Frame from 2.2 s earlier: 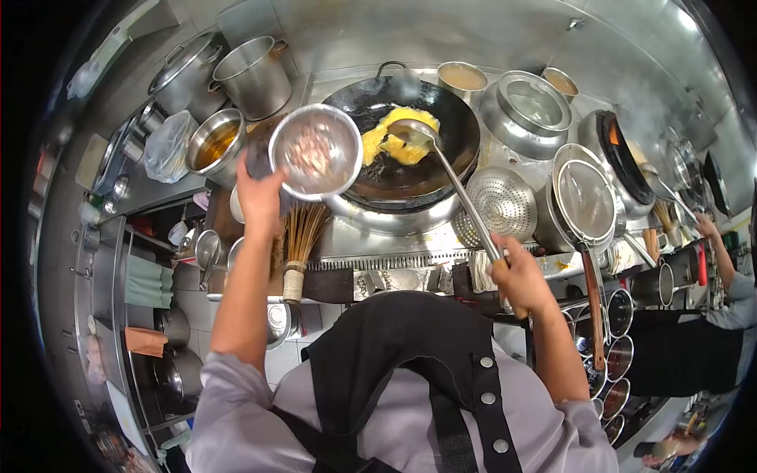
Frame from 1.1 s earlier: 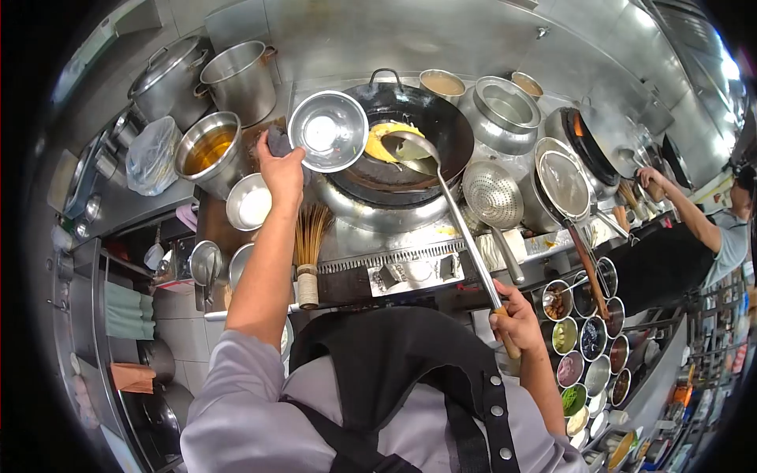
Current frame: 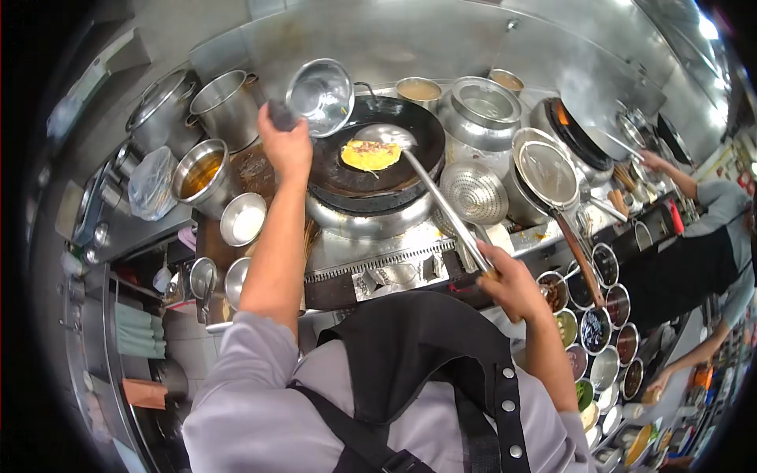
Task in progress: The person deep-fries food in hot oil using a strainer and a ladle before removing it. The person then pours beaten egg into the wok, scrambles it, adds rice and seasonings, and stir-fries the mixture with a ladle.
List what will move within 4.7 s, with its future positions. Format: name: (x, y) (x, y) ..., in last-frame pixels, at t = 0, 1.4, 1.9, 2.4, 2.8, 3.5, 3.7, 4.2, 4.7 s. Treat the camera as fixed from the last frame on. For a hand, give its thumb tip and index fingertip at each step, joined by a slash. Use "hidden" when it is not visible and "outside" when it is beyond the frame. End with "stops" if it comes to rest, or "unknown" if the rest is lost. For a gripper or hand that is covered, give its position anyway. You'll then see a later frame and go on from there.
long steel ladle with wooden handle: (447, 210) hidden hidden hidden hidden (423, 203) stops
small steel bowl: (319, 98) (555, 457) outside outside outside hidden hidden hidden hidden
dark gray cloth: (282, 115) outside outside outside outside (406, 372) (250, 293) (247, 284) (247, 284)
left hand: (306, 116)/(274, 95) outside outside outside outside (413, 375)/(414, 351) (260, 292)/(238, 274) (344, 300)/(346, 272) (515, 347)/(521, 320)
right hand: (485, 278)/(482, 245) outside outside outside outside (472, 450)/(470, 451) (487, 418)/(486, 421) (467, 287)/(470, 285) (456, 286)/(455, 283)

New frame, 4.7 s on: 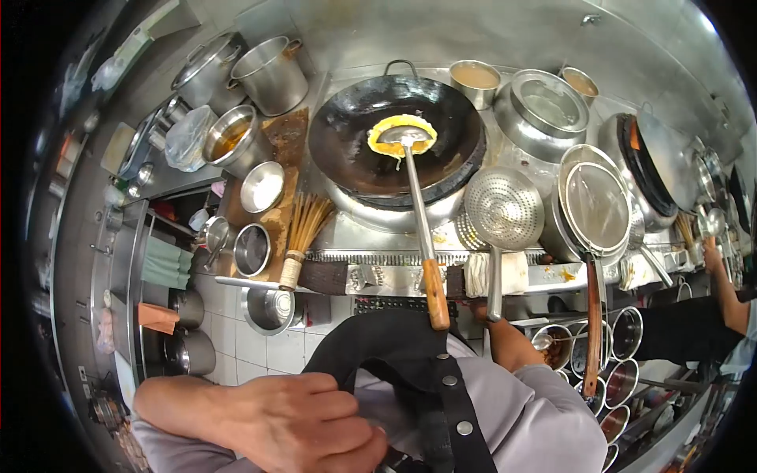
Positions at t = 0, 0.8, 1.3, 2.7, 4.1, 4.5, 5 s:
long steel ladle with wooden handle: (420, 213) (420, 213) (420, 213) (413, 191) (427, 210) (441, 234) (440, 225)
scrambled egg: (401, 136) (401, 136) (401, 136) (391, 130) (385, 168) (388, 154) (387, 147)
left hand: (356, 451)/(374, 434) (326, 282)/(330, 268) (385, 203)/(384, 182) (377, 197)/(368, 199) (384, 215)/(372, 216) (383, 214)/(371, 218) (382, 213)/(376, 209)
right hand: (468, 298)/(468, 294) (477, 303)/(475, 301) (474, 307)/(474, 303) (406, 235)/(418, 215) (456, 268)/(457, 233) (482, 309)/(484, 267) (443, 301)/(456, 272)

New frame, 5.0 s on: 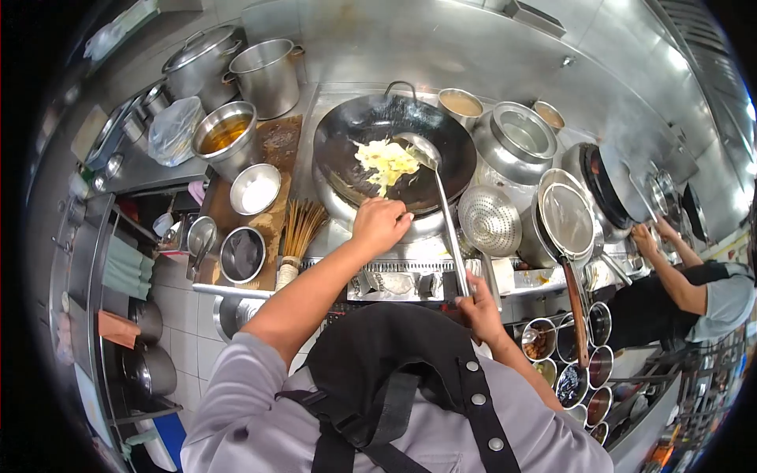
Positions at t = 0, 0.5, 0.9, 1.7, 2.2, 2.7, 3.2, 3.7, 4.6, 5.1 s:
long steel ladle with wooden handle: (451, 231) (432, 193) (421, 194) (460, 193) (430, 183) (457, 210) (455, 215) (440, 206) (419, 191) (437, 206)
scrambled egg: (387, 161) (382, 152) (375, 159) (401, 142) (378, 154) (391, 176) (400, 154) (387, 152) (370, 160) (384, 155)
left hand: (409, 216)/(401, 213) (398, 217)/(397, 195) (392, 215)/(393, 194) (398, 217)/(397, 190) (397, 200)/(388, 201) (409, 212)/(395, 219) (412, 226)/(397, 233) (410, 235)/(395, 240) (404, 202)/(393, 203) (408, 205)/(393, 209)
right hand: (458, 296)/(466, 271) (450, 225)/(448, 211) (439, 231)/(439, 208) (454, 233)/(463, 216) (434, 214)/(435, 201) (488, 259)/(484, 231) (482, 272)/(480, 242) (470, 256)/(469, 226) (430, 221)/(429, 207) (472, 248)/(464, 223)

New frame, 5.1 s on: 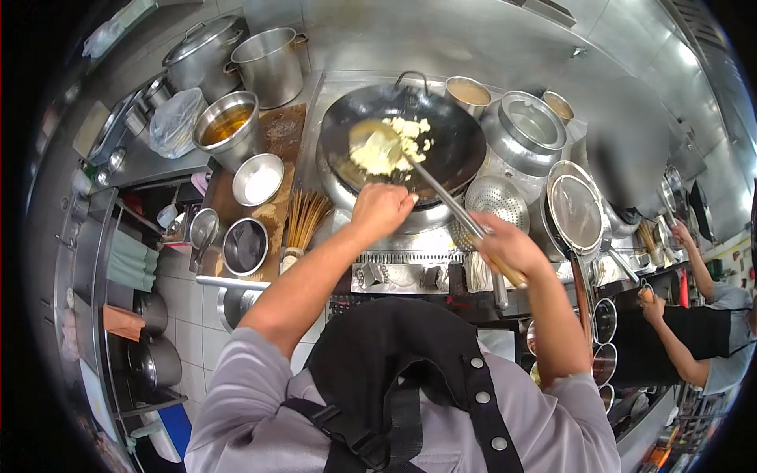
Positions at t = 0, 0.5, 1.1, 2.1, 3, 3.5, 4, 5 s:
black wok: (402, 140) (400, 167) (398, 155) (402, 147) (406, 208) (411, 229) stops
long steel ladle with wooden handle: (444, 197) (463, 213) (453, 225) (461, 225) (496, 285) stops
scrambled egg: (388, 145) (393, 158) (407, 149) (405, 146) (404, 198) (405, 227) stops
left hand: (413, 196)/(398, 201) (417, 257)/(395, 264) (418, 225)/(401, 232) (418, 214)/(399, 220) (429, 312)/(411, 317) (430, 338)/(414, 339) (424, 369)/(430, 361) outside
right hand: (479, 243)/(471, 216) (497, 272)/(493, 239) (496, 277)/(487, 242) (463, 307)/(477, 279) (476, 322)/(479, 312) (453, 314)/(459, 306) (457, 433)/(467, 426) outside

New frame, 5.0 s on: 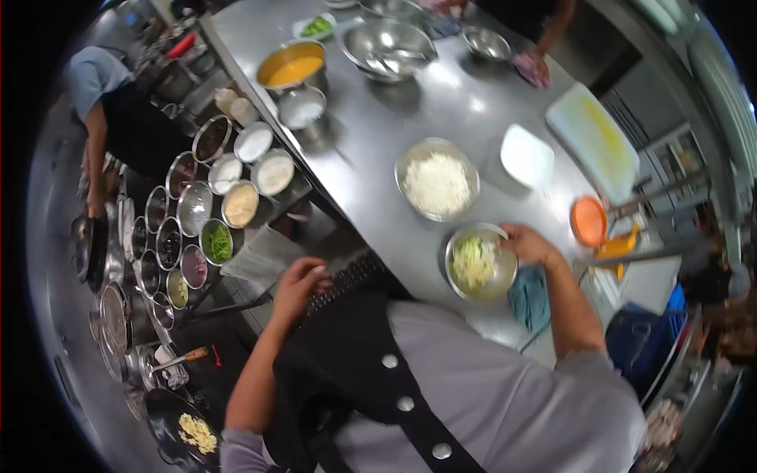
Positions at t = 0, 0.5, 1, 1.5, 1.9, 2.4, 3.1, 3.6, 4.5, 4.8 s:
steel bowl of shredded vegetables: (480, 261) (459, 250) (388, 147) stops
steel rice bowl: (436, 180) (402, 191) (242, 337) (195, 384) (184, 334) (190, 278) (193, 266) (197, 253) (210, 233) (200, 239)
small metal seasoning spoon: hidden hidden (196, 204) (196, 195) (213, 182) (214, 168) (215, 169) (226, 184) (237, 138) (241, 144)
left hand: (318, 264)/(322, 261) (367, 199)/(364, 197) (240, 367)/(237, 357) (206, 414)/(199, 409) (191, 363)/(186, 355) (189, 311)/(186, 305) (192, 295)/(189, 292) (194, 282)/(191, 283) (200, 263)/(196, 265) (194, 269)/(190, 268)
right hand: (495, 242)/(489, 239) (478, 228)/(474, 228) (302, 260)/(301, 256) (192, 191)/(191, 178) (223, 158)/(227, 159) (225, 163)/(227, 165) (236, 148)/(232, 154) (237, 176)/(236, 181) (252, 129)/(250, 133) (255, 134)/(253, 138)

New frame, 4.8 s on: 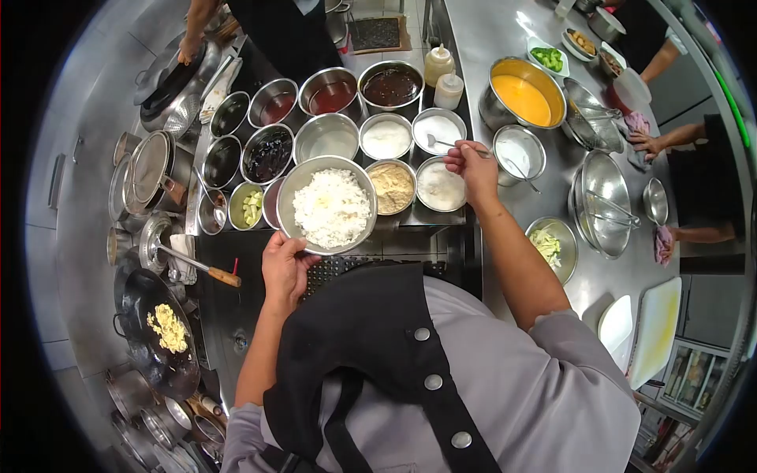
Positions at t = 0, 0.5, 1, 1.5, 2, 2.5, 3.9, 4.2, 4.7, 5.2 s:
black wok: (160, 331) (160, 331) (160, 331) (160, 331) (160, 331) (160, 331) (160, 331) (160, 331) (157, 345) (144, 355)
steel bowl of shredded vegetables: (551, 250) (551, 250) (551, 250) (551, 250) (551, 250) (551, 250) (603, 347) (576, 350) (551, 377) hidden
steel rice bowl: (326, 205) (319, 203) (334, 187) (248, 253) (113, 368) (103, 339) (598, 302) (649, 283) hidden hidden
small metal seasoning spoon: (445, 143) (447, 143) (408, 139) hidden hidden hidden hidden hidden hidden hidden
left hand: (301, 235)/(298, 233) (295, 235)/(294, 229) (308, 215)/(303, 212) (247, 283)/(243, 275) (133, 358)/(133, 357) (123, 338)/(119, 340) (578, 317)/(581, 305) (488, 325)/(492, 309) (205, 350)/(194, 343) (163, 368)/(163, 373)
right hand: (461, 141)/(453, 141) (477, 148)/(468, 145) (429, 142)/(419, 142) (414, 156)/(430, 134) (360, 191)/(359, 169) (353, 340)/(347, 325) (586, 368)/(589, 370) (556, 380)/(567, 373) (383, 327)/(378, 316) (279, 261)/(285, 256)

